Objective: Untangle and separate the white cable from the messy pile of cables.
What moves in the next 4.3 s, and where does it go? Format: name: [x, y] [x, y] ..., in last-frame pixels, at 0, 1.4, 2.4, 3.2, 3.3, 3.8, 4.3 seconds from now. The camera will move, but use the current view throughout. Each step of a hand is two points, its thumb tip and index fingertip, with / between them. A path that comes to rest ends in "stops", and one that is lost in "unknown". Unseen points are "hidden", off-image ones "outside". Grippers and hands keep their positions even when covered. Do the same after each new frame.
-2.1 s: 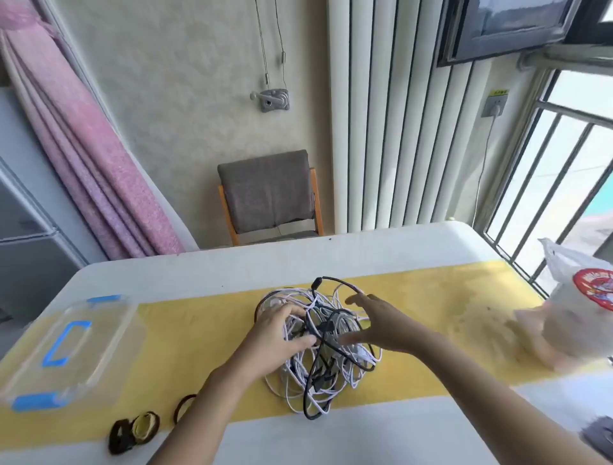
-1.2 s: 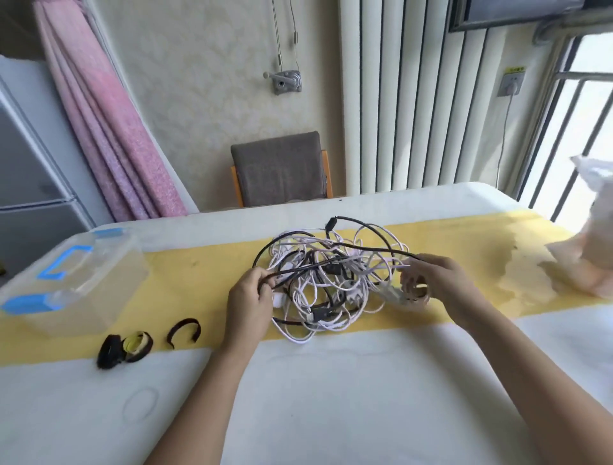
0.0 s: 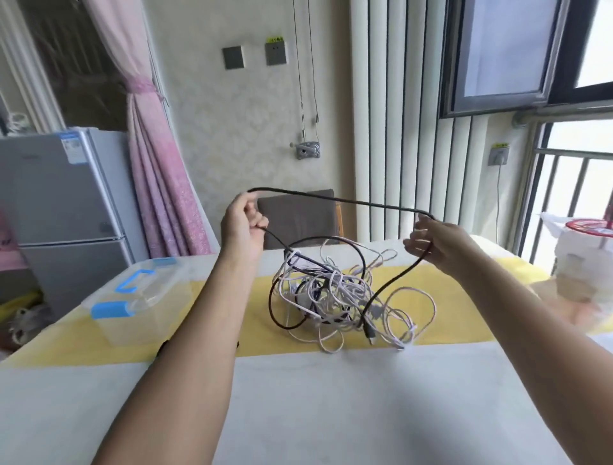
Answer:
tangled pile of black and white cables: [330, 295] [327, 296] [339, 299] [312, 291] [312, 288] [310, 292] [312, 294]
long white power cable: hidden hidden [392, 253] [373, 357] [370, 360] [358, 365] [332, 354]
left hand: [255, 198]/[245, 207] [280, 258]/[287, 250] [333, 311]/[307, 270] [338, 320]/[335, 317] [340, 332]/[344, 321] [324, 324]/[325, 344] [314, 318]/[329, 302]
right hand: [416, 219]/[414, 231] [383, 281]/[369, 283] [444, 231]/[445, 246] [347, 303]/[357, 320] [333, 304]/[342, 319] [328, 325]/[333, 321] [359, 345]/[347, 345]

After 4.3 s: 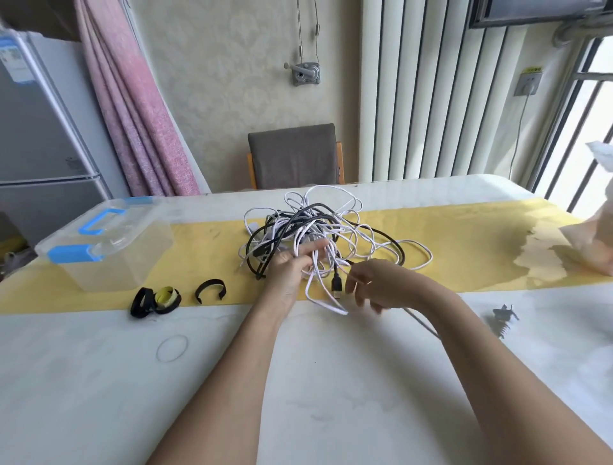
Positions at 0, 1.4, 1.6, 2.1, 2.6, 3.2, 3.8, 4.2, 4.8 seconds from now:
tangled pile of black and white cables: [308, 238] [309, 247] [305, 246] [295, 238] [309, 259] [302, 250] [313, 226] [353, 242] [345, 245]
long white power cable: [330, 305] [435, 292] [463, 299] [396, 191] [491, 301] [491, 301] [491, 301] [491, 301] [520, 288]
left hand: [311, 265]/[329, 247] [311, 250]/[310, 251] [319, 255]/[310, 260] [299, 243]/[270, 237] [278, 239]/[248, 243] [289, 263]/[280, 268] [315, 171]/[311, 175] [338, 209]/[332, 215] [336, 244]/[341, 250]
right hand: [362, 295]/[348, 295] [332, 265]/[336, 267] [340, 256]/[341, 270] [415, 185]/[401, 200] [359, 254]/[341, 232] [335, 261]/[330, 260] [327, 253]/[337, 268] [361, 255]/[365, 259] [362, 239]/[362, 250]

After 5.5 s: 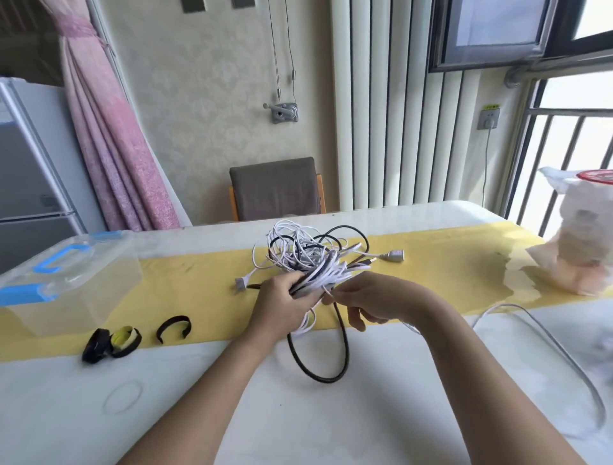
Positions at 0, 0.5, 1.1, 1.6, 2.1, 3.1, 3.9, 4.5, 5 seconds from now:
tangled pile of black and white cables: [311, 268] [301, 271] [292, 283] [289, 284] [280, 291] [241, 292] [267, 305] [231, 395] [231, 395]
long white power cable: [503, 306] [453, 315] [453, 315] [453, 315] [451, 314] [402, 177] [407, 163] [327, 92] [458, 184]
left hand: [320, 292]/[317, 298] [311, 307]/[327, 295] [253, 306]/[263, 314] [260, 310]/[283, 323] [262, 302]/[276, 287] [193, 267]/[193, 257] [251, 346]/[275, 278] [69, 66]/[71, 82] [231, 263]/[235, 249]
right hand: [334, 298]/[330, 313] [346, 254]/[349, 271] [311, 268]/[313, 264] [303, 249]/[305, 241] [295, 245]/[296, 244] [458, 156]/[469, 158] [403, 163]/[396, 187] [476, 169]/[471, 172] [429, 162]/[441, 192]

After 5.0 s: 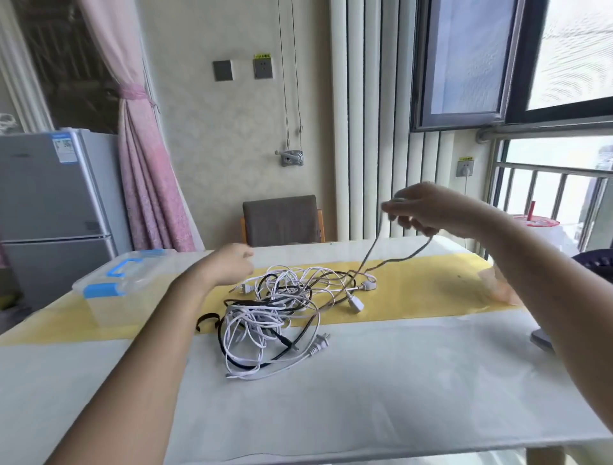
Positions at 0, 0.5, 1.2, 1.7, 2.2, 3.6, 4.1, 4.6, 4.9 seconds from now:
tangled pile of black and white cables: [273, 312] [273, 312] [273, 312] [273, 312] [283, 294] [285, 279] [268, 291] [285, 281] [269, 282]
long white power cable: [383, 221] [339, 208] [433, 277] [386, 360] [386, 360] [370, 361] [392, 307] [388, 350] [385, 345]
left hand: [262, 265]/[263, 258] [345, 230]/[333, 222] [326, 336]/[328, 357] [340, 325]/[351, 323] [293, 304]/[298, 279] [280, 295]/[286, 266] [234, 281]/[228, 269] [291, 270]/[292, 266] [315, 299]/[297, 301]
right hand: [380, 208]/[387, 224] [347, 223]/[338, 217] [456, 244]/[483, 268] [374, 312]/[374, 314] [352, 275]/[347, 287] [333, 285]/[334, 287] [411, 246]/[404, 248] [337, 305]/[336, 297] [333, 295]/[331, 300]

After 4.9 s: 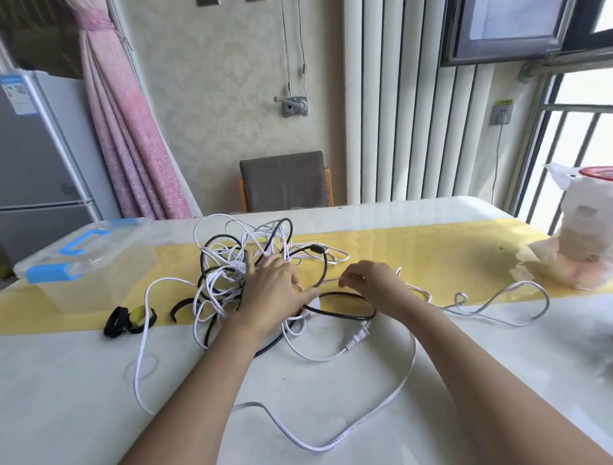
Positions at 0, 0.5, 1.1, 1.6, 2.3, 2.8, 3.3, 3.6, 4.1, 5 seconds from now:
tangled pile of black and white cables: [247, 273] [255, 272] [268, 276] [259, 275] [262, 278] [261, 284] [253, 281] [257, 278] [257, 286] [262, 276]
long white power cable: [414, 350] [416, 312] [422, 331] [424, 335] [426, 295] [430, 313] [423, 313] [425, 315] [412, 329] [422, 317]
left hand: [319, 282]/[296, 283] [290, 248]/[291, 248] [223, 261]/[223, 233] [332, 288]/[319, 286] [223, 257]/[223, 252] [264, 280]/[282, 236] [266, 239]/[248, 225] [265, 237]/[261, 246] [291, 248]/[270, 269] [321, 275]/[317, 267]
right hand: [342, 277]/[340, 283] [404, 212]/[394, 217] [399, 277]/[384, 265] [360, 314]/[364, 315] [469, 194]/[454, 208] [322, 278]/[322, 297] [400, 193]/[399, 227] [429, 221]/[419, 240] [348, 268]/[362, 282] [311, 316]/[297, 323]

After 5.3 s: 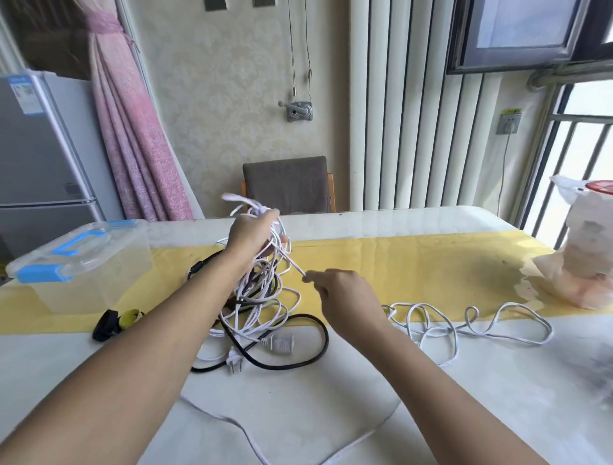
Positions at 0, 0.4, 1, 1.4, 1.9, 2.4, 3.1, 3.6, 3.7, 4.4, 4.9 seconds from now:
tangled pile of black and white cables: [257, 288] [248, 290] [246, 287] [248, 288] [235, 290] [234, 296] [247, 298] [240, 296] [237, 294] [241, 295] [246, 294]
long white power cable: [420, 328] [399, 342] [413, 331] [415, 333] [405, 347] [406, 350] [404, 351] [406, 345] [409, 339] [412, 341] [412, 349]
left hand: [272, 215]/[274, 226] [261, 239]/[280, 242] [298, 247]/[313, 244] [291, 237]/[299, 244] [311, 282]/[317, 254] [300, 260]/[293, 262] [261, 271]/[276, 276] [290, 270]/[299, 261] [300, 271]/[307, 263] [302, 263]/[293, 260] [321, 292]/[292, 307]
right hand: [328, 285]/[301, 273] [376, 283]/[353, 280] [308, 300]/[307, 295] [317, 279]/[305, 267] [325, 270]/[312, 264] [314, 289]/[306, 294] [335, 292]/[323, 303] [317, 279]/[321, 287] [322, 275]/[316, 283] [326, 282]/[320, 282] [334, 303]/[321, 310]

